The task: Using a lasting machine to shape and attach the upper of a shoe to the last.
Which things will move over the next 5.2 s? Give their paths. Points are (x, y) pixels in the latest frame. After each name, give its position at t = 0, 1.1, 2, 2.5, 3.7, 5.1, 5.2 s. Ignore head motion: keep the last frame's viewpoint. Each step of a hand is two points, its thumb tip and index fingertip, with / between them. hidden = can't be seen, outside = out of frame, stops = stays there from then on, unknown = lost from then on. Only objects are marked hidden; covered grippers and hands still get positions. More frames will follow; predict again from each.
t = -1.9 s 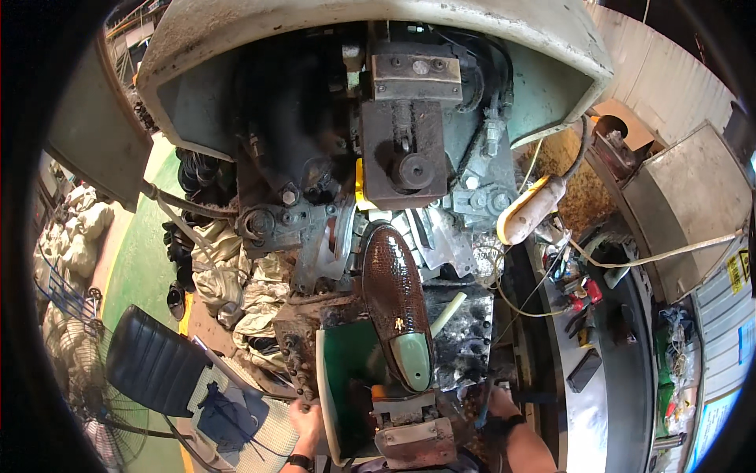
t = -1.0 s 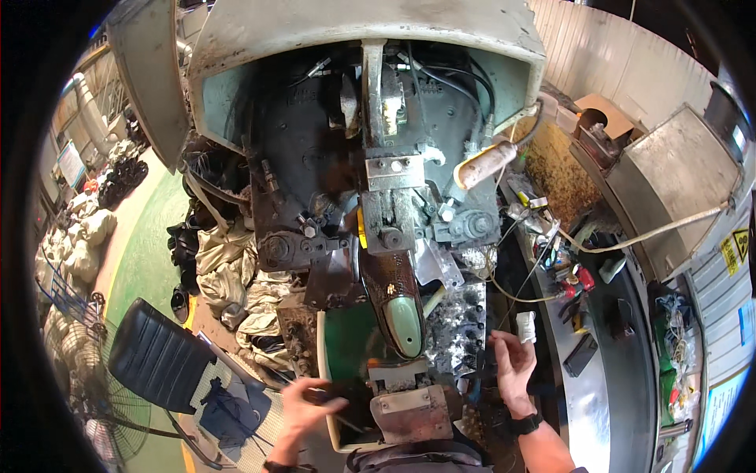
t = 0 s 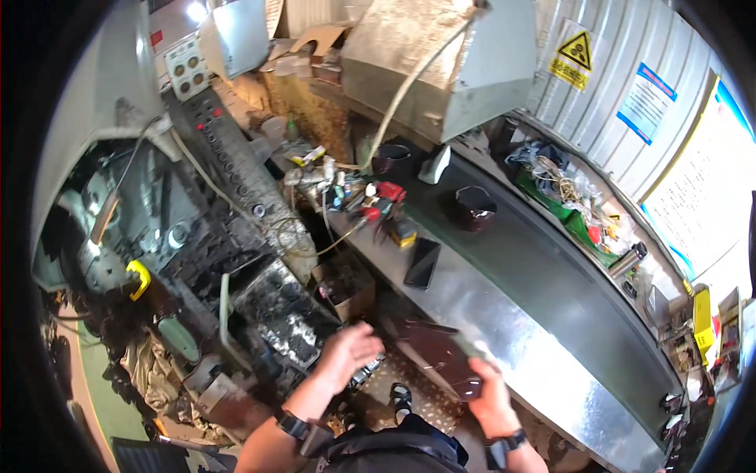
brown loafer on green last: (165, 317) (165, 317) (178, 307) (221, 401) (511, 365) (543, 330) (550, 331)
brown loafer on green last: (439, 357) hidden hidden hidden (634, 377) stops
left hand: (356, 328)/(365, 331) (292, 410)/(295, 394) (189, 397)/(191, 387) (192, 377)/(184, 351) (545, 328)/(538, 291) (480, 298)/(477, 306) (473, 304)/(468, 311)
right hand: (473, 364)/(474, 350) (256, 350)/(253, 330) (202, 349)/(204, 299) (284, 443)/(272, 408) (503, 423)/(542, 384) (571, 328)/(573, 329) (577, 324)/(579, 326)

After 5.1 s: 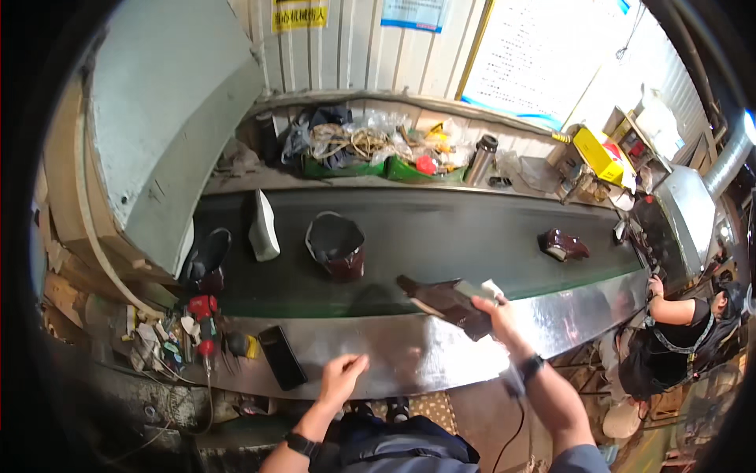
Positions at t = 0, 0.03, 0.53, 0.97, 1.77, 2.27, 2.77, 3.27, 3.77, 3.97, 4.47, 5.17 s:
brown loafer on green last: (451, 305) (459, 296) (504, 265) (504, 265) (504, 265) (504, 265) (504, 265) (504, 265) (504, 265) (504, 265) (504, 265) hidden
glossy brown loafer upper: (337, 246) (337, 246) (337, 246) (395, 275) (470, 349) (469, 327) (474, 352) hidden hidden hidden hidden outside
pale green shoe last: (263, 227) (263, 227) (263, 227) (263, 227) (327, 276) (414, 334) (428, 363) hidden hidden hidden hidden outside
left hand: (364, 354)/(369, 357) (363, 362)/(364, 366) (283, 396)/(276, 393) (319, 327)/(317, 323) (295, 244)/(275, 231) (401, 349)/(408, 336) (418, 370)/(427, 375) (415, 334)/(413, 326) (388, 316)/(376, 308) (380, 315)/(365, 308) (365, 332)/(353, 328) outside
right hand: (480, 304)/(483, 294) (483, 289)/(486, 281) (402, 286)/(409, 266) (417, 279)/(424, 268) (485, 374)/(476, 366) (493, 356)/(484, 349) (503, 382)/(496, 377) (418, 412)/(425, 392) (425, 418)/(440, 379) (423, 416)/(437, 379) (426, 421)/(423, 383) outside

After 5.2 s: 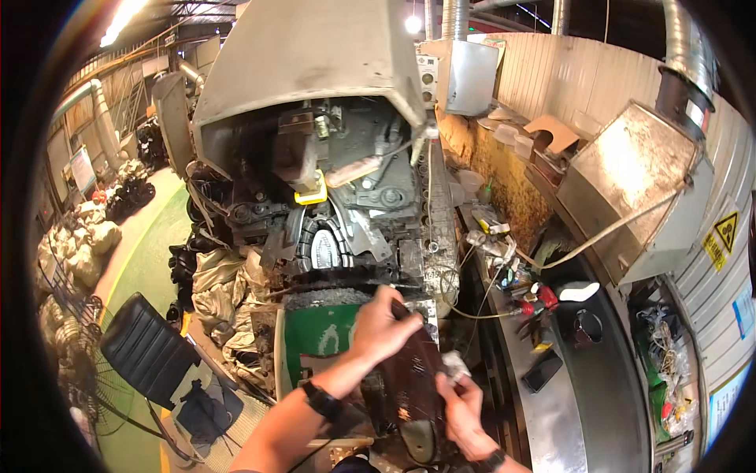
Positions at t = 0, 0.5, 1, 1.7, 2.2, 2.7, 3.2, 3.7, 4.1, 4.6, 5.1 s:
glossy brown loafer upper: (411, 372) (321, 291) (333, 277) (339, 283) (336, 286) (334, 283) (335, 281) (331, 278) (332, 284) (333, 284) (334, 278)
pale green shoe last: (415, 423) (329, 332) (337, 315) (341, 328) stops
left hand: (417, 314)/(401, 304) (286, 285)/(302, 286) (310, 285)/(323, 283) (315, 294)/(327, 290) (312, 292)/(325, 287) (302, 295)/(314, 296) (310, 284)/(328, 286) (308, 283)/(326, 282) (312, 291)/(325, 289) (307, 289)/(321, 291) (281, 398)/(283, 396)
right hand: (440, 379)/(441, 372) (347, 293)/(344, 290) (354, 281)/(353, 278) (360, 286)/(356, 286) (357, 278)/(348, 278) (385, 297)/(383, 302) (356, 288)/(357, 284) (354, 287)/(353, 283) (355, 281)/(353, 280) (357, 281)/(353, 282) (366, 291)/(358, 299)

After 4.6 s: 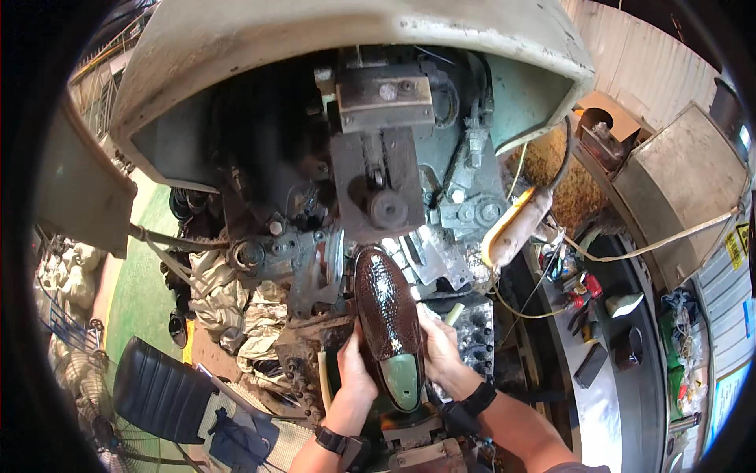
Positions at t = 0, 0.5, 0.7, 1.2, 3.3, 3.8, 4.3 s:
glossy brown loafer upper: (628, 346) (628, 346) (628, 346) (628, 346) hidden hidden outside
left hand: (354, 323)/(369, 319) (322, 421)/(324, 418) (313, 408)/(312, 405) (367, 328)/(392, 318) (627, 395)/(630, 388) unknown
right hand: (422, 308)/(414, 307) (435, 319)/(418, 323) (432, 315)/(400, 320) (431, 315)/(396, 320) (599, 471)/(594, 470) outside/(598, 472) outside

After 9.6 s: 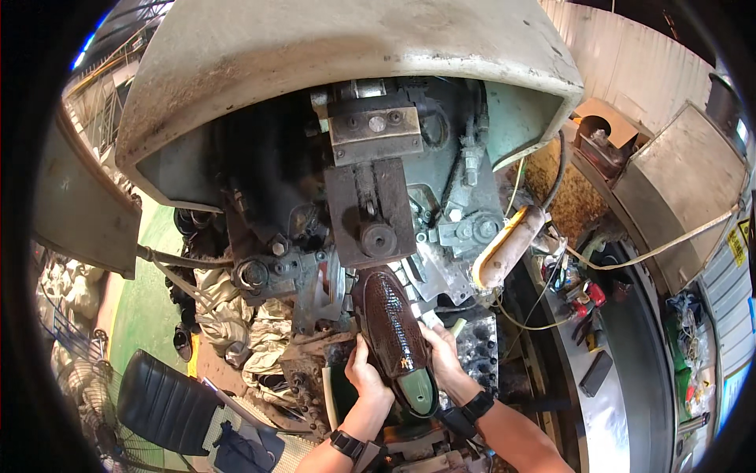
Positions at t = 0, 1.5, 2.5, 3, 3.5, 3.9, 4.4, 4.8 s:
glossy brown loafer upper: hidden hidden hidden (359, 462) (621, 461) hidden hidden hidden
left hand: (360, 336)/(372, 331) (369, 346)/(383, 333) (404, 443)/(396, 428) (251, 441)/(270, 409) (549, 447)/(547, 438) (519, 463)/(517, 453) (521, 472)/outside (340, 460)/(341, 459)
right hand: (420, 325)/(414, 318) (431, 336)/(404, 341) (467, 376)/(469, 362) outside (614, 470)/(615, 461) outside (586, 402)/(585, 401) (467, 419)/(475, 389)

